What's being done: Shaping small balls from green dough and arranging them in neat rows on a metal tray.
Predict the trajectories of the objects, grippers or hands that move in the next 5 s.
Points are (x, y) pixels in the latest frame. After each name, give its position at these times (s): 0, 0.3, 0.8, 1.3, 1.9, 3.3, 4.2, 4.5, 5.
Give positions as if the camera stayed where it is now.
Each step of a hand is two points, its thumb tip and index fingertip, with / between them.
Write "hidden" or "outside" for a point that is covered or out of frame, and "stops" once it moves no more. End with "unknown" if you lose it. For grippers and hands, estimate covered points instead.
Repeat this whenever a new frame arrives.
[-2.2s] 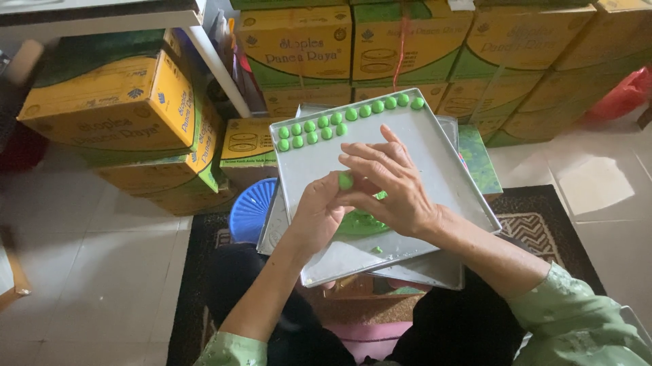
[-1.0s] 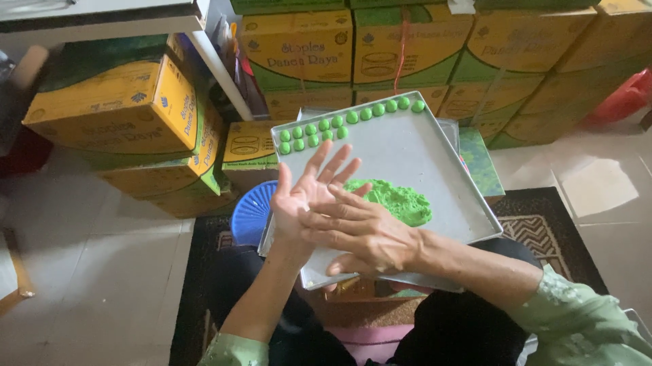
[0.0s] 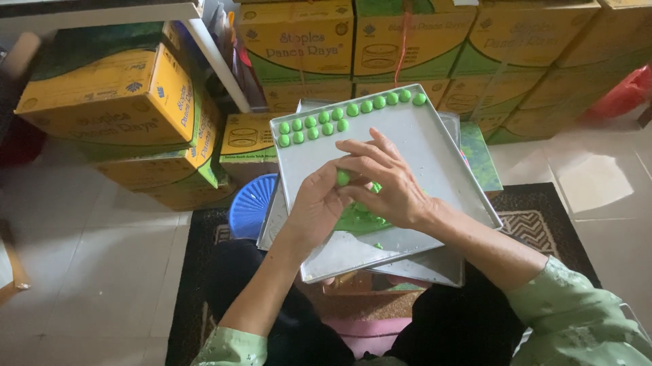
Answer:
small green dough ball: (342, 178) (348, 149) (355, 119) stops
left hand: (326, 160)/(358, 156) (320, 162)/(349, 146) (339, 179)/(366, 168) (339, 180)/(364, 168) (302, 162)/(328, 146) (334, 171)/(335, 152) (335, 174)/(337, 165) (329, 168)/(328, 160) (345, 180)/(353, 162)
right hand: (336, 193)/(332, 163) (354, 153)/(347, 136) (362, 128)/(355, 114) (359, 130)/(350, 116) (369, 121)/(358, 115) (368, 179)/(357, 169) (354, 172)/(349, 160) (358, 195)/(350, 191) (350, 178)/(347, 168)

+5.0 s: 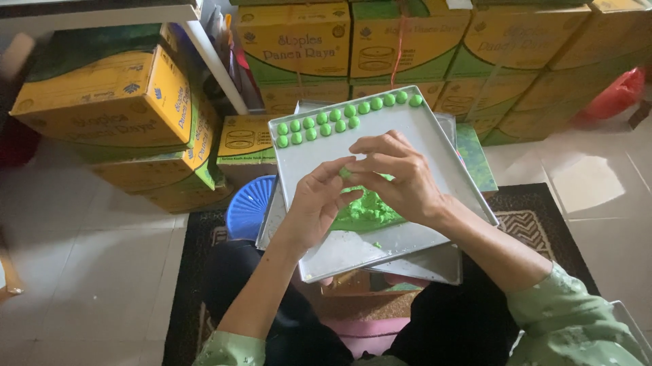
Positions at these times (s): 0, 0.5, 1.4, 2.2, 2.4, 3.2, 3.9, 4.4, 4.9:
small green dough ball: (345, 173) (344, 177) (350, 187) (332, 173) hidden hidden hidden hidden hidden
left hand: (345, 179)/(353, 161) (343, 174)/(354, 161) (348, 179)/(357, 180) (324, 161)/(333, 147) (282, 154)/(317, 128) (260, 151)/(312, 122) (269, 151)/(327, 127) (271, 150)/(323, 127) (279, 153)/(335, 135)
right hand: (350, 177)/(347, 167) (347, 178)/(336, 159) (347, 181)/(344, 177) (339, 183)/(326, 153) (328, 224)/(313, 168) (325, 239)/(304, 178) (326, 233)/(306, 185) (325, 273)/(299, 228) (321, 246)/(308, 207)

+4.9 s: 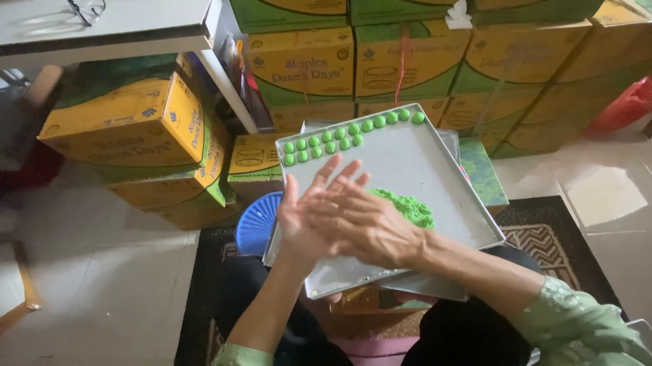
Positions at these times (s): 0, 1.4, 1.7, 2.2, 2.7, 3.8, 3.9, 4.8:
left hand: (283, 173)/(337, 154) (345, 189)/(364, 179) (345, 193)/(357, 180) (345, 196)/(355, 180) (336, 187)/(359, 172) (273, 168)/(320, 142) (291, 173)/(342, 151) (272, 174)/(326, 147)
right hand: (323, 263)/(311, 224) (342, 205)/(342, 183) (343, 203)/(337, 184) (343, 203)/(341, 191) (340, 204)/(331, 178) (324, 294)/(290, 236) (319, 296)/(288, 240) (327, 251)/(319, 202)

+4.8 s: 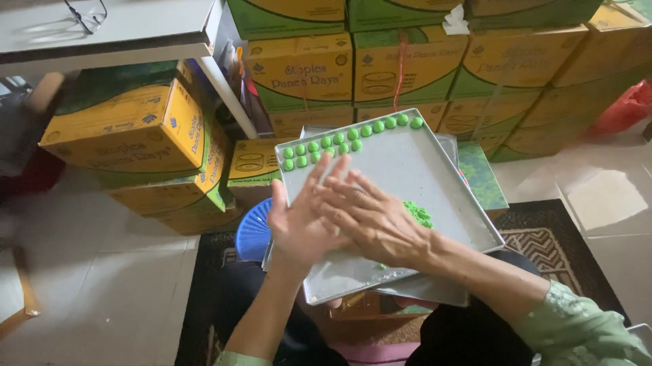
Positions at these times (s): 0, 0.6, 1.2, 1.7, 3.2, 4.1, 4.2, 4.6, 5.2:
small green dough ball: hidden hidden (316, 217) (340, 201) hidden (336, 193) (349, 153) (374, 135) (367, 141)
left hand: (271, 180)/(325, 153) (284, 180)/(336, 158) (283, 182)/(334, 162) (327, 190)/(355, 179) (286, 181)/(335, 163) (320, 184)/(348, 171) (320, 185)/(345, 170) (329, 193)/(352, 181) (321, 191)/(345, 178)
right hand: (326, 257)/(318, 208) (323, 284)/(306, 232) (332, 241)/(316, 214) (333, 216)/(331, 184) (323, 258)/(313, 227) (333, 202)/(329, 182) (352, 161)/(350, 140) (381, 142)/(373, 129) (379, 144)/(365, 135)

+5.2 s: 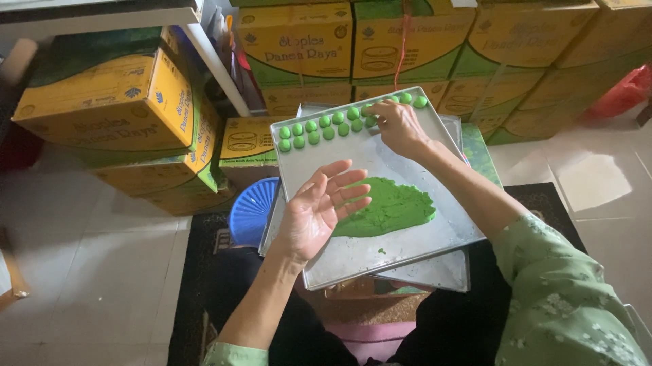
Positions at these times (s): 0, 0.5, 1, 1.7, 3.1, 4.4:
left hand: (323, 175)/(348, 160) (295, 165)/(319, 149) (295, 163)/(312, 145) (305, 165)/(318, 147) (319, 169)/(330, 154) (372, 201)/(359, 162)
right hand: (381, 124)/(366, 114) (386, 121)/(371, 114) (359, 186)/(348, 174) (346, 211)/(350, 184) (373, 205)/(361, 188) (376, 199)/(364, 177)

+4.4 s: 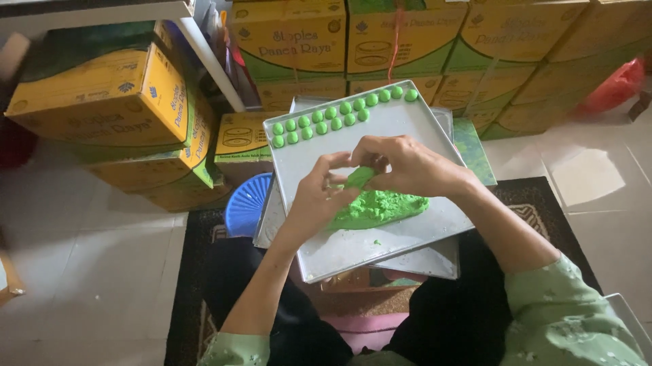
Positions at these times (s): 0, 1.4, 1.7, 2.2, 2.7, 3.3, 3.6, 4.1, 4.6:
small green dough piece: (361, 176) (358, 155) (350, 157) (335, 172) (326, 166) (330, 169) (326, 165) stops
left hand: (363, 191)/(350, 153) (364, 202)/(365, 192) (346, 173)/(346, 151) (328, 162)/(335, 165) (320, 158)/(326, 150) (327, 162)/(331, 157) (328, 165)/(329, 149) stops
right hand: (367, 189)/(355, 167) (368, 163)/(353, 142) (355, 166)/(346, 144) (342, 172)/(339, 167) (348, 169)/(339, 143) (351, 196)/(353, 186) (352, 191)/(356, 190) (357, 182)/(353, 184) (335, 170)/(330, 155)

